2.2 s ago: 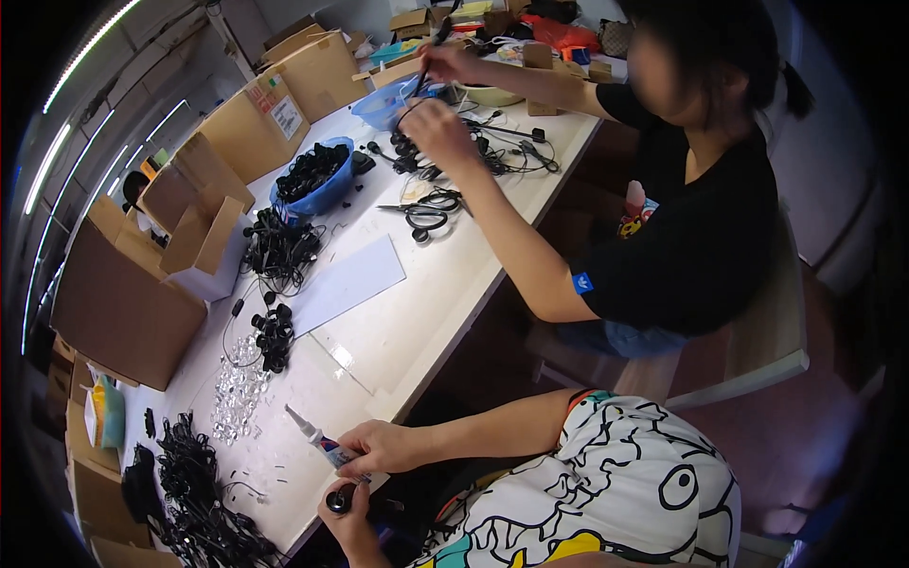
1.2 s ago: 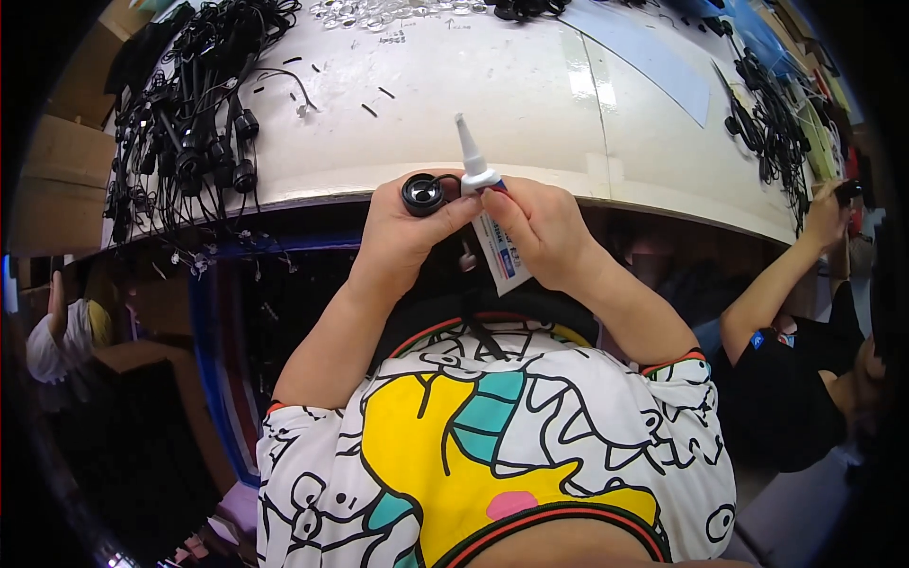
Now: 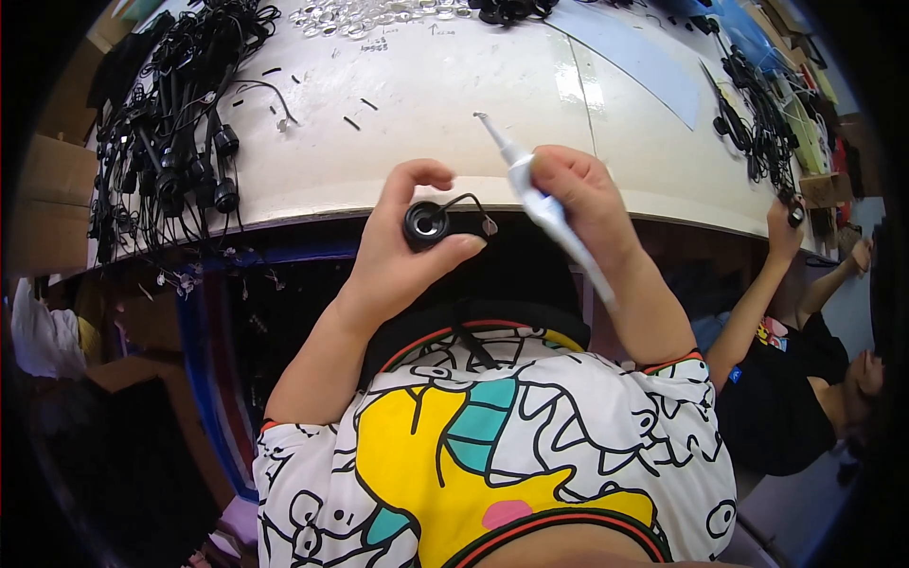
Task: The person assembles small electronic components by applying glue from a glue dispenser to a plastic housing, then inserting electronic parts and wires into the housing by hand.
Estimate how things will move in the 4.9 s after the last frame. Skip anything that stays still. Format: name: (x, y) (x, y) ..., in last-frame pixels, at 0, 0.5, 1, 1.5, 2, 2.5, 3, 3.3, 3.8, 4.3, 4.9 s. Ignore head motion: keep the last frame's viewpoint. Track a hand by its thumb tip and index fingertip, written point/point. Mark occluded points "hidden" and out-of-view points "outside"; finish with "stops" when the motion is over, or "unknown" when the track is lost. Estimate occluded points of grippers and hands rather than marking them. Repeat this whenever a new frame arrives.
white glue tube: (551, 216) (620, 260) (574, 289) (548, 317) (639, 101) (656, 84) stops
black cylindrical housing with wire: (425, 224) (412, 238) (427, 243) (435, 244) (465, 223) (426, 179) (420, 167) (438, 191) (428, 225) (426, 241) (431, 240)
left hand: (476, 240)/(447, 179) (452, 248)/(452, 233) (468, 256)/(463, 243) (471, 264)/(465, 243) (472, 249)/(484, 202) (437, 209)/(423, 112) (438, 194)/(427, 116) (463, 224)/(447, 141) (411, 206)/(439, 205) (420, 229)/(443, 222) (426, 231)/(458, 225)
right hand: (535, 158)/(525, 187) (587, 200)/(585, 250) (527, 228)/(530, 284) (493, 282)/(503, 306) (637, 59)/(634, 76) (487, 303)/(456, 258) (470, 272)/(467, 265) (462, 293)/(460, 283) (466, 265)/(463, 263) (466, 260)/(463, 254) (477, 260)/(474, 256)

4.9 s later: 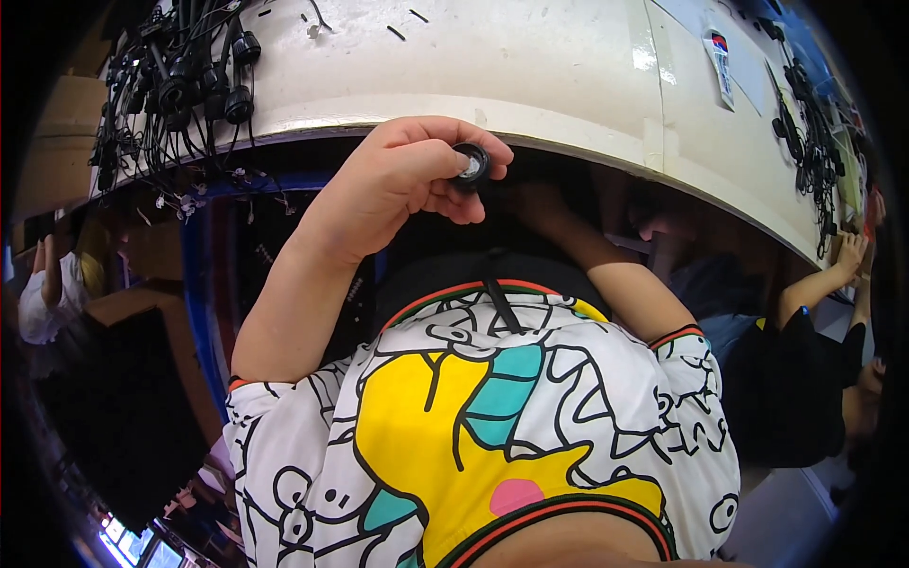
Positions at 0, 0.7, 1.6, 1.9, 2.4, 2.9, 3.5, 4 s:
black cylindrical housing with wire: (469, 166) (387, 105) (406, 101) (441, 99) (473, 127) (448, 127) (454, 128) (498, 143)
small clear lens: hidden hidden (511, 11) (513, 11) (480, 99) (450, 120) (455, 121) hidden
black ring cap: hidden hidden hidden hidden hidden hidden (557, 16) (514, 128)
left hand: (466, 154)/(501, 156) (359, 132)/(428, 91) (404, 131)/(431, 84) (442, 127)/(467, 89) (480, 155)/(491, 135) (460, 157)/(475, 123) (458, 165)/(477, 124) (501, 173)/(511, 150)
right hand: (503, 207)/(500, 203) outside (524, 11)/outside (520, 16)/(519, 4) (515, 120)/(480, 85) outside (558, 28)/(559, 2) (530, 153)/(511, 104)

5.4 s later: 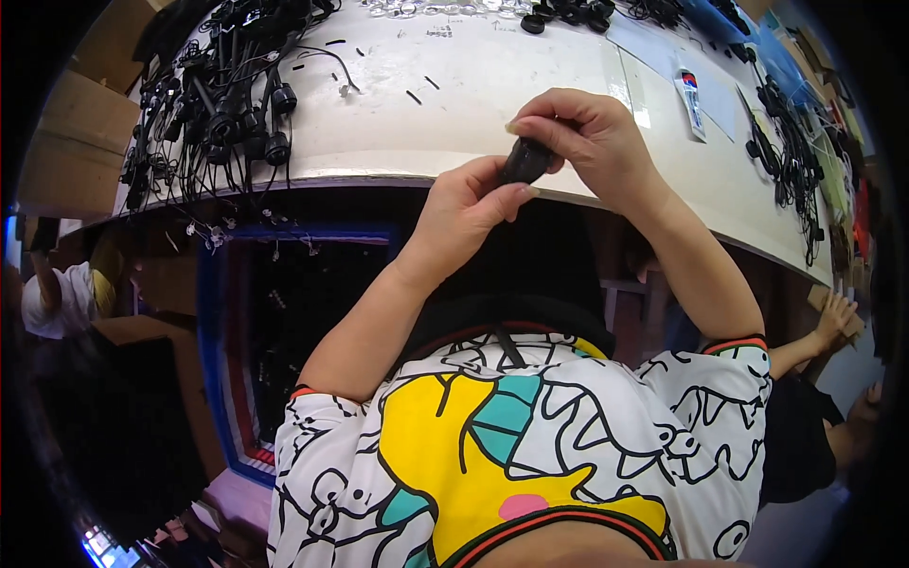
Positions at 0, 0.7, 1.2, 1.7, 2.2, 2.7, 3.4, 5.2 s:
black cylindrical housing with wire: (520, 169) (508, 185) (504, 193) (501, 188) (497, 182) (504, 193) (506, 200) (416, 160)
black ring cap: (533, 151) (526, 169) (524, 185) (522, 178) (518, 168) (526, 177) (528, 185) (406, 137)
left hand: (529, 191)/(532, 179) (516, 206)/(525, 182) (513, 220)/(521, 196) (511, 208)/(520, 187) (509, 206)/(516, 186) (513, 219)/(521, 196) (519, 226)/(527, 202) (401, 148)/(436, 128)
right hand: (523, 129)/(520, 130) (539, 193)/(523, 150) (539, 208)/(522, 161) (537, 194)/(514, 151) (531, 198)/(523, 150) (538, 210)/(526, 152) (545, 221)/(534, 172) (518, 245)/(502, 255)

